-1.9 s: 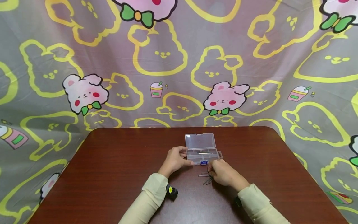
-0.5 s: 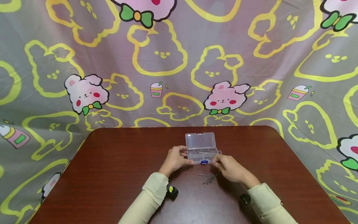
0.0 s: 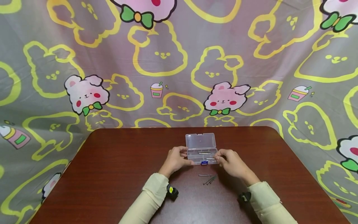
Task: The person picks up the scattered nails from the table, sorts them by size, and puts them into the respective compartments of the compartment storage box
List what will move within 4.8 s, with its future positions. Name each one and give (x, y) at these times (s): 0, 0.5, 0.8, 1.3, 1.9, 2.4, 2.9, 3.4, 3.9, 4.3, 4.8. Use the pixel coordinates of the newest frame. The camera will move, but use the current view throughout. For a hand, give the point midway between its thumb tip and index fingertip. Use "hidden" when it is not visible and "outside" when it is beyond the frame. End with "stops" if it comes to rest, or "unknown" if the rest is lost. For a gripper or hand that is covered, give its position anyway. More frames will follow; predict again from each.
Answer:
right hand: (216, 159) (215, 156) (216, 155) (217, 154) (214, 153) (216, 154) (216, 157) (215, 163) (213, 170) (212, 174) (211, 174)

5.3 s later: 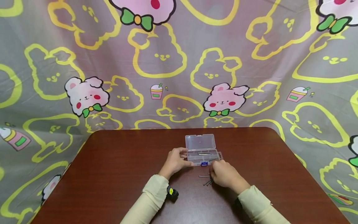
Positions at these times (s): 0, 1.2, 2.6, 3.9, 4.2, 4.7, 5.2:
short nail: (211, 174) (208, 165) (201, 159) (198, 158) hidden hidden hidden
right hand: (213, 174) (211, 167) (205, 160) (200, 158) (201, 158) (205, 167) (207, 177)

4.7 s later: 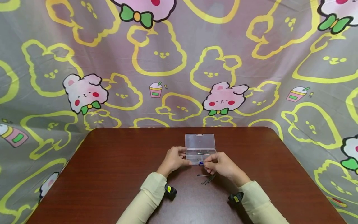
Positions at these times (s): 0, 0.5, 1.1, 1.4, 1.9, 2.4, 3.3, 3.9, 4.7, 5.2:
silver nail: (202, 175) (202, 175) (202, 176) (202, 172) (204, 166) (208, 160) (208, 159) (210, 158) hidden hidden
right hand: (204, 166) (205, 176) (208, 178) (207, 173) (208, 168) (212, 161) (213, 156) (215, 155) (219, 164) (219, 171)

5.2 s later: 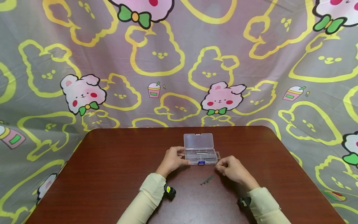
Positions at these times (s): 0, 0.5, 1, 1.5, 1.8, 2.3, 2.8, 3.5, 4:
long nail: (206, 180) (206, 180) (206, 179) (203, 174) (202, 171) stops
silver nail: (211, 179) (211, 179) (211, 179) (210, 180) (212, 181) (214, 181) (213, 180) (211, 170) (214, 167)
right hand: (217, 170) (214, 177) (216, 179) (216, 177) (214, 177) (214, 178) (216, 179) (216, 171) (218, 166)

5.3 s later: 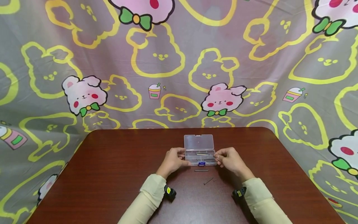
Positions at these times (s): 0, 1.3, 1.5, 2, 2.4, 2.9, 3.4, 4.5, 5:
long nail: (201, 170) (201, 170) (201, 170) (201, 170) (203, 173) (203, 173) (204, 169) (207, 163) (205, 156)
right hand: (214, 157) (212, 163) (211, 165) (207, 172) (208, 174) (212, 176) (211, 170) (211, 164) (210, 157)

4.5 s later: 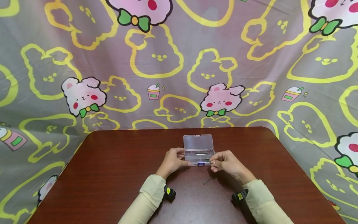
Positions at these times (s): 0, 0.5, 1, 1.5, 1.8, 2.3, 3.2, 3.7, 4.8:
long nail: (206, 162) (204, 156) (203, 153) (202, 153) (202, 153) (201, 153) hidden hidden hidden
right hand: (211, 163) (210, 157) (209, 151) (207, 151) (207, 151) (207, 150) (212, 159) (213, 166) (212, 180)

